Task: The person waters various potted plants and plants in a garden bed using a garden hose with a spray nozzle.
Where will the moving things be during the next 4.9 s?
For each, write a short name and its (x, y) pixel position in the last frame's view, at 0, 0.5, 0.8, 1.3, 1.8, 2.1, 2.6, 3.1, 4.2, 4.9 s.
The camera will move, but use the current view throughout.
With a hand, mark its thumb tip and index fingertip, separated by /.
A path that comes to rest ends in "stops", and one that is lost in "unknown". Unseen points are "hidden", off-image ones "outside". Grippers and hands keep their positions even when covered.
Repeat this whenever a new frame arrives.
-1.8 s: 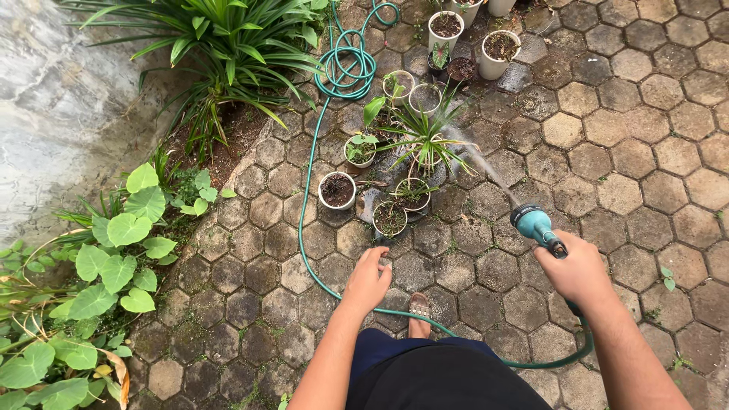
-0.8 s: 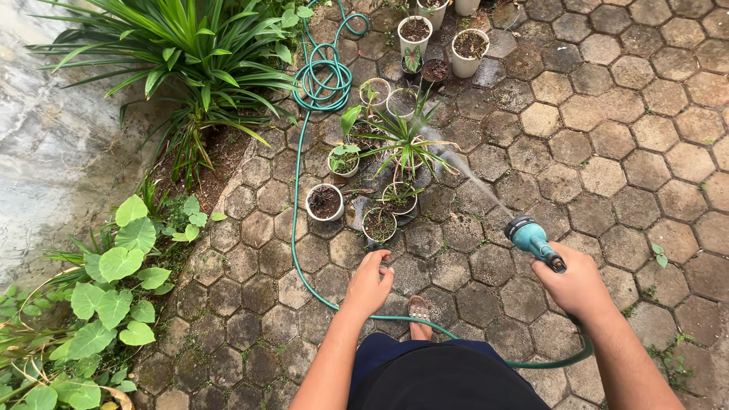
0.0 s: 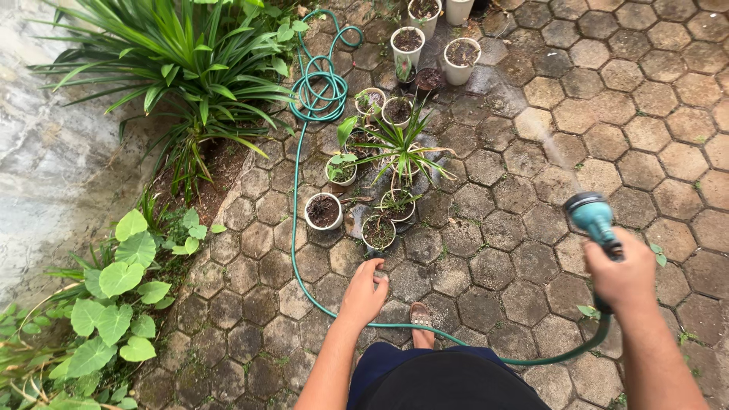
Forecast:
teal spray nozzle with garden hose: (595, 220) (660, 214) (652, 221) (397, 291) (313, 268) (220, 301) outside outside (110, 367) (33, 393)
left hand: (383, 279)/(381, 262) (389, 280)/(386, 262) (388, 284)/(386, 267) (363, 316)/(358, 300) outside/(277, 409) outside outside outside outside outside
right hand: (588, 243)/(591, 250) (643, 233)/(644, 247) (637, 241)/(635, 252) (409, 311)/(414, 302) (321, 286)/(325, 273) (230, 317)/(243, 302) outside outside/(139, 398) (113, 362)/(124, 352) (40, 389)/(51, 381)

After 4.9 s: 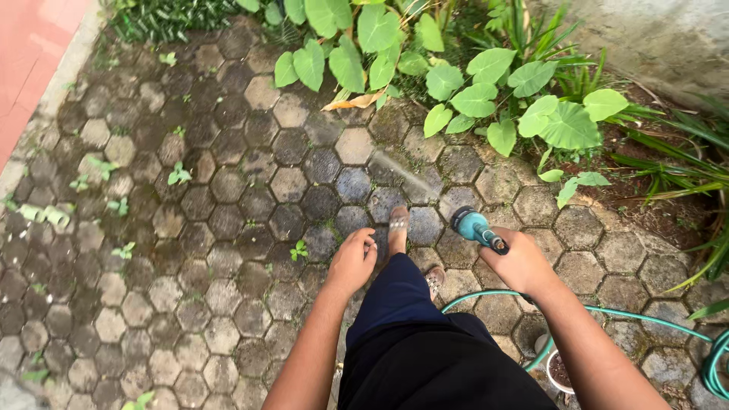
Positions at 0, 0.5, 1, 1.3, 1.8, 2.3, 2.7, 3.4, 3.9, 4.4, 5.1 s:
teal spray nozzle with garden hose: (475, 228) (621, 152) outside outside outside outside outside outside outside (649, 28) (708, 55)
left hand: (373, 246)/(371, 230) (414, 167)/(417, 151) (410, 84)/(412, 70) (409, 48)/(410, 34) (457, 6)/outside (597, 35)/(588, 24) (576, 40)/(562, 30) (542, 56)/(530, 45) (545, 70)/(536, 58) (542, 80)/(537, 80) (561, 74)/(557, 70)
right hand: (482, 252)/(484, 248) (620, 183)/(620, 183) outside outside outside outside outside outside (675, 21)/(674, 23) (668, 49)/(664, 46) (728, 73)/(725, 70)

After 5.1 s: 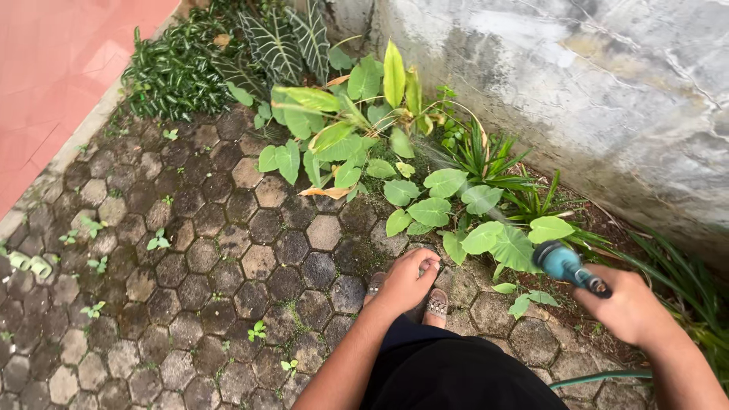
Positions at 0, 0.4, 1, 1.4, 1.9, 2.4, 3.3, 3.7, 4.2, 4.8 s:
teal spray nozzle with garden hose: (565, 265) (588, 268) (580, 263) (577, 260) (579, 261) (517, 267) (536, 329) (559, 362) (585, 372) (670, 390)
left hand: (436, 267)/(436, 260) (442, 266)/(443, 260) (438, 266)/(439, 259) (432, 268)/(433, 262) (416, 268)/(418, 261) (394, 250)/(399, 244) (365, 240)/(372, 235) (370, 243)/(375, 238) (397, 247)/(401, 243) (522, 312)/(524, 306)
right hand: (576, 290)/(581, 281) (597, 294)/(602, 281) (586, 288)/(591, 281) (582, 287)/(589, 282) (576, 288)/(584, 285) (513, 291)/(523, 289) (521, 352)/(538, 360) (539, 385)/(551, 399) (568, 396)/(575, 406) outside

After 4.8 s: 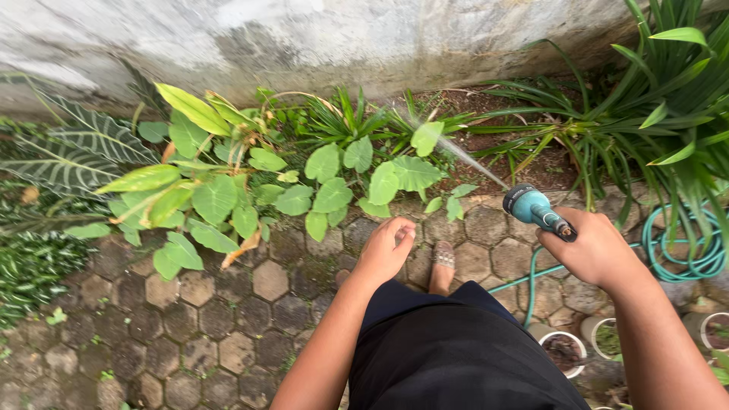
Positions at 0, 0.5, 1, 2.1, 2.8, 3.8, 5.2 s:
teal spray nozzle with garden hose: (534, 208) (545, 200) (574, 185) (611, 185) (600, 194) (616, 203) (604, 240)
left hand: (412, 235)/(412, 228) (508, 241)/(500, 235) (531, 229)/(520, 218) (482, 212)/(485, 189) (488, 213)/(491, 200) (485, 223)/(489, 210) (497, 246)/(498, 236)
right hand: (545, 237)/(550, 235) (558, 223)/(561, 220) (581, 209)/(584, 206) (618, 206)/(620, 207) (606, 216)/(607, 218) (614, 222)/(623, 230) (600, 253)/(601, 265)

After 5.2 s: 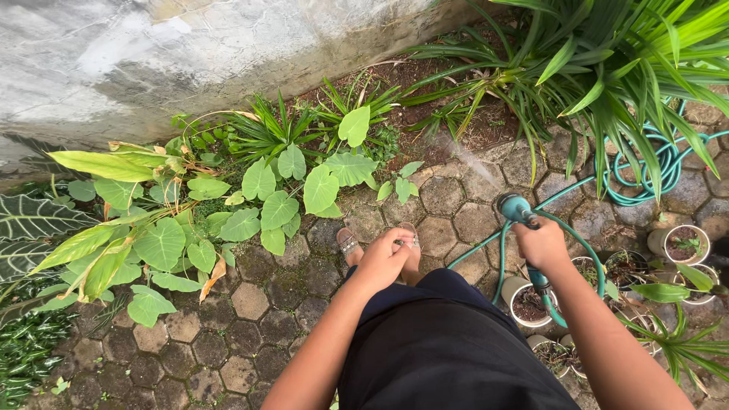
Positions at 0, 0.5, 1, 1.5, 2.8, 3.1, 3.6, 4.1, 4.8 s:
teal spray nozzle with garden hose: (517, 211) (475, 208) (449, 179) (441, 169) (350, 253) (332, 276) (368, 295) (384, 293) (379, 307)
left hand: (407, 248)/(408, 236) (450, 236)/(447, 230) (462, 211)/(450, 184) (446, 190)/(435, 189) (351, 275)/(344, 271) (334, 296)/(329, 291) (360, 318)/(357, 310) (377, 316)/(371, 308) (372, 330)/(368, 323)
right hand: (514, 227)/(520, 235) (473, 223)/(480, 223) (453, 191)/(444, 196) (482, 127)/(481, 127) (460, 221)/(468, 209) (444, 254)/(451, 242) (458, 282)/(465, 271) (475, 303)/(482, 289) (437, 309)/(436, 298)

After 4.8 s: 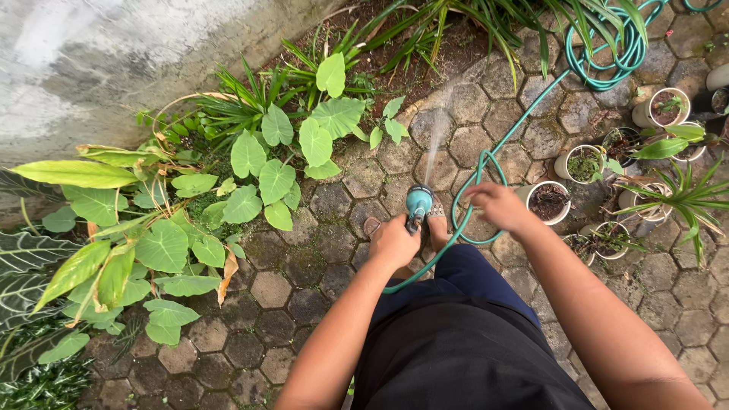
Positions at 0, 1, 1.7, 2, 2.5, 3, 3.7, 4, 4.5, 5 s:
teal spray nozzle with garden hose: (418, 206) (560, 141) (618, 113) (597, 115) (572, 124) (536, 142) (469, 215) (457, 227) (442, 231) (443, 223)
left hand: (419, 228)/(411, 227) (568, 190)/(541, 155) (452, 215)/(445, 208) (478, 206)/(467, 199) (463, 221)/(453, 215) (461, 227)/(453, 220) (457, 228)/(453, 221) (430, 241)/(429, 235) (375, 235)/(381, 227) (415, 240)/(407, 208)
right hand: (474, 197)/(468, 191) (555, 150)/(539, 159) (608, 134)/(617, 143) (591, 137)/(597, 141) (573, 145)/(575, 146) (544, 166)/(553, 168) (494, 237)/(489, 223) (483, 248)/(481, 234) (466, 254)/(466, 240) (473, 247)/(461, 236)

